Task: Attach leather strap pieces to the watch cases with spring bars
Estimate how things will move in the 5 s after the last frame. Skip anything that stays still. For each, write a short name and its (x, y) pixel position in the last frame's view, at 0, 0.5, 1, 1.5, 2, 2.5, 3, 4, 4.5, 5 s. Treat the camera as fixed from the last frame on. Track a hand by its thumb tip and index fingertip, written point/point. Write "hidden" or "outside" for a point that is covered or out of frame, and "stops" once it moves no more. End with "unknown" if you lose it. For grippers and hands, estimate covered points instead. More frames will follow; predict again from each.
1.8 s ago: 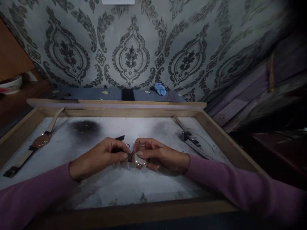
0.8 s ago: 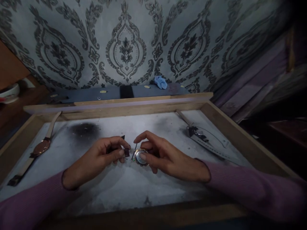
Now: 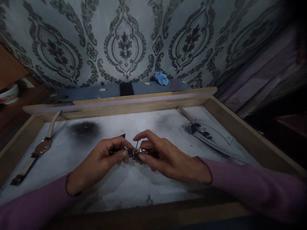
left hand: (132, 152)/(136, 154) (131, 153)/(136, 156) (132, 156)/(136, 160) (133, 158)/(132, 160) (129, 152)/(132, 153) (130, 152)/(132, 154) (129, 153)/(133, 155) (131, 156)/(133, 159) (132, 156)/(130, 160) (132, 158)/(132, 163)
right hand: (139, 156)/(134, 145) (139, 157)/(133, 146) (137, 157)/(135, 148) (136, 152)/(137, 147) (136, 154)/(136, 147) (136, 156)/(134, 147) (136, 156)/(134, 147) (135, 158)/(133, 152) (135, 159)/(132, 160) (133, 158)/(132, 159)

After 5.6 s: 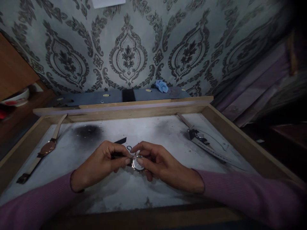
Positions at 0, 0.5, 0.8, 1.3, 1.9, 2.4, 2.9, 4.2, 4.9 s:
round silver watch case: (138, 163) (137, 164) (138, 165) (136, 169) (134, 174) (137, 168) (139, 168) (145, 169) (148, 170)
left hand: (132, 161)/(132, 168) (131, 163)/(131, 168) (132, 164)/(131, 169) (130, 169)/(131, 176) (129, 172)/(127, 179) (131, 169)/(129, 175) (129, 169)/(127, 167) (114, 141)/(114, 144) (117, 150)/(117, 150)
right hand: (134, 158)/(131, 158) (133, 162)/(132, 163) (134, 162)/(136, 161) (133, 167)/(134, 162) (130, 171)/(130, 168) (128, 176)/(134, 176) (127, 179)/(134, 177) (134, 176)/(136, 177) (137, 177)/(139, 178)

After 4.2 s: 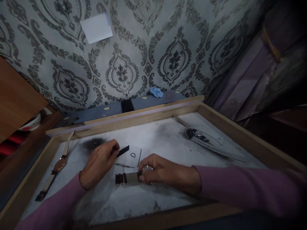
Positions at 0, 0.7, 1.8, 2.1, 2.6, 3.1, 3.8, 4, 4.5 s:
thin metal spring bar tool: (124, 165) (124, 165) (124, 165) (124, 165) (124, 165) (129, 172) (134, 170) stops
left hand: (117, 151)/(118, 153) (121, 159)/(122, 159) (111, 162)/(113, 162) (114, 155)/(115, 154) (114, 191)/(113, 199) (120, 172)/(126, 168) (128, 169)/(133, 173) stops

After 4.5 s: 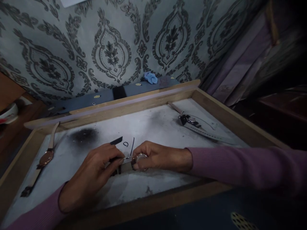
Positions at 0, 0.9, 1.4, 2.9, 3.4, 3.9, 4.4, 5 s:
left hand: (121, 158)/(124, 164) (123, 158)/(126, 166) (122, 161)/(126, 173) (115, 163)/(125, 172) (120, 160)/(124, 165) (122, 161)/(124, 171) (122, 162)/(123, 172) (126, 163)/(128, 168)

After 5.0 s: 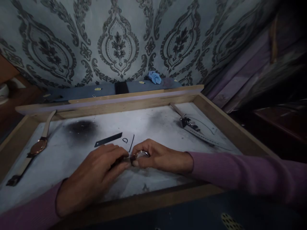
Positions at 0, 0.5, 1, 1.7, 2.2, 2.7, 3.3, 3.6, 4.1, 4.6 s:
brown leather strap piece with buckle: (127, 162) (127, 163) (128, 163) (119, 163) (120, 165) (120, 165) (121, 165) (123, 166) (125, 164) (126, 164)
thin metal spring bar tool: (127, 158) (127, 155) (127, 152) (127, 152) (118, 153) (121, 151) (125, 151) (126, 154) (128, 157) (128, 155)
left hand: (126, 158)/(127, 164) (127, 161)/(129, 170) (126, 161)/(130, 171) (109, 143)/(110, 143) (111, 150)/(111, 154) (113, 151)/(112, 157) (117, 151)/(124, 152) (122, 154)/(126, 160) (123, 155)/(124, 164) (123, 155)/(127, 161)

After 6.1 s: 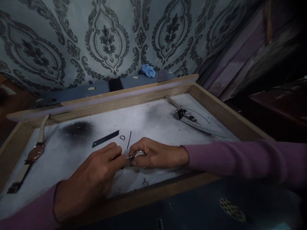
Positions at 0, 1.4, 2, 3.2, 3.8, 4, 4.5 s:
round silver watch case: (139, 156) (140, 155) (138, 152) (136, 152) (133, 151) (132, 152) (122, 146)
brown leather strap piece with buckle: (126, 164) (119, 163) (124, 159) (122, 156) (119, 153) (118, 153) (110, 145)
thin metal spring bar tool: (129, 158) (115, 144) (116, 142) (116, 142) (116, 142) (116, 142) hidden
left hand: (113, 161)/(122, 174) (114, 145)/(119, 146) (122, 160)/(124, 165) (122, 155)/(121, 161) (119, 151)/(117, 156) (118, 151)/(117, 156) (110, 143)/(109, 146)
right hand: (132, 164)/(133, 168) (130, 163)/(133, 165) (127, 162)/(128, 163) (127, 164)/(126, 163) (128, 156)/(124, 154) (128, 157)/(124, 155) (134, 153)/(128, 152)

